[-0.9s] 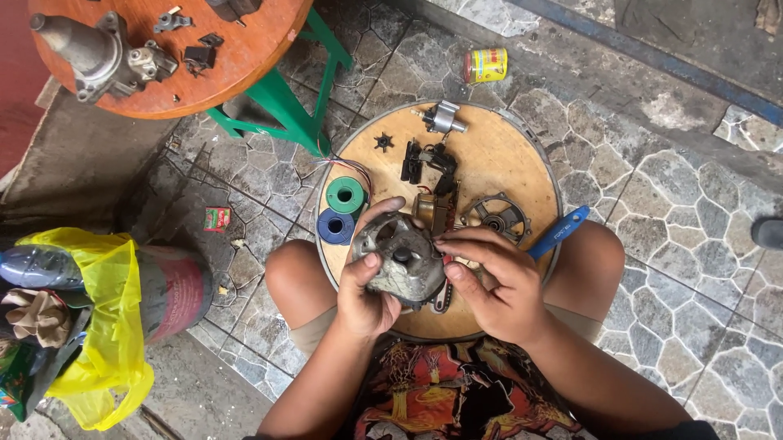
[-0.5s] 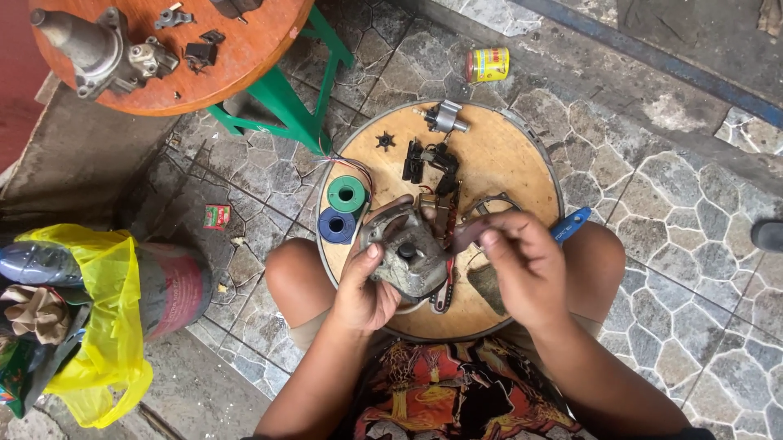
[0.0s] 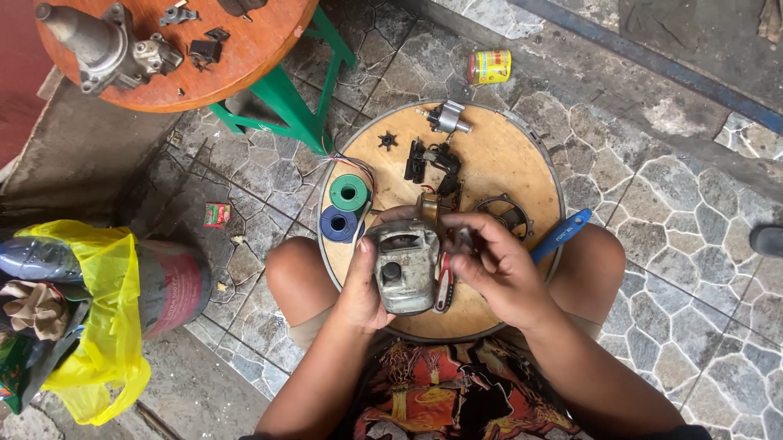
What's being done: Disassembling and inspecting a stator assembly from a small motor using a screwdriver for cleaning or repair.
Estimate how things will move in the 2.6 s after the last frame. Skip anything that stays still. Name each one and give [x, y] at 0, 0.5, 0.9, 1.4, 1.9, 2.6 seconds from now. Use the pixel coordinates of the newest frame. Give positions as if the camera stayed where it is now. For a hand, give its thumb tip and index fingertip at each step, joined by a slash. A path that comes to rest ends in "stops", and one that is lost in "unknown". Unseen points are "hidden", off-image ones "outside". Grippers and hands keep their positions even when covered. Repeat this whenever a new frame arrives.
gray metal motor gear housing: [405, 265] [411, 273] [424, 253] [409, 261] [408, 275] [406, 277]
small reddish-brown sandpaper piece: [462, 241] [469, 259] [476, 248] [485, 235] [469, 235] [459, 233]
left hand: [365, 237]/[411, 209] [378, 218]/[425, 214] [370, 224]/[443, 235] [368, 226]/[400, 212] [372, 237]/[411, 230] [371, 239]/[412, 237]
right hand: [453, 259]/[446, 222] [442, 276]/[446, 262] [448, 291]/[437, 280] [497, 245]/[480, 218] [471, 253]/[488, 204] [466, 258]/[493, 210]

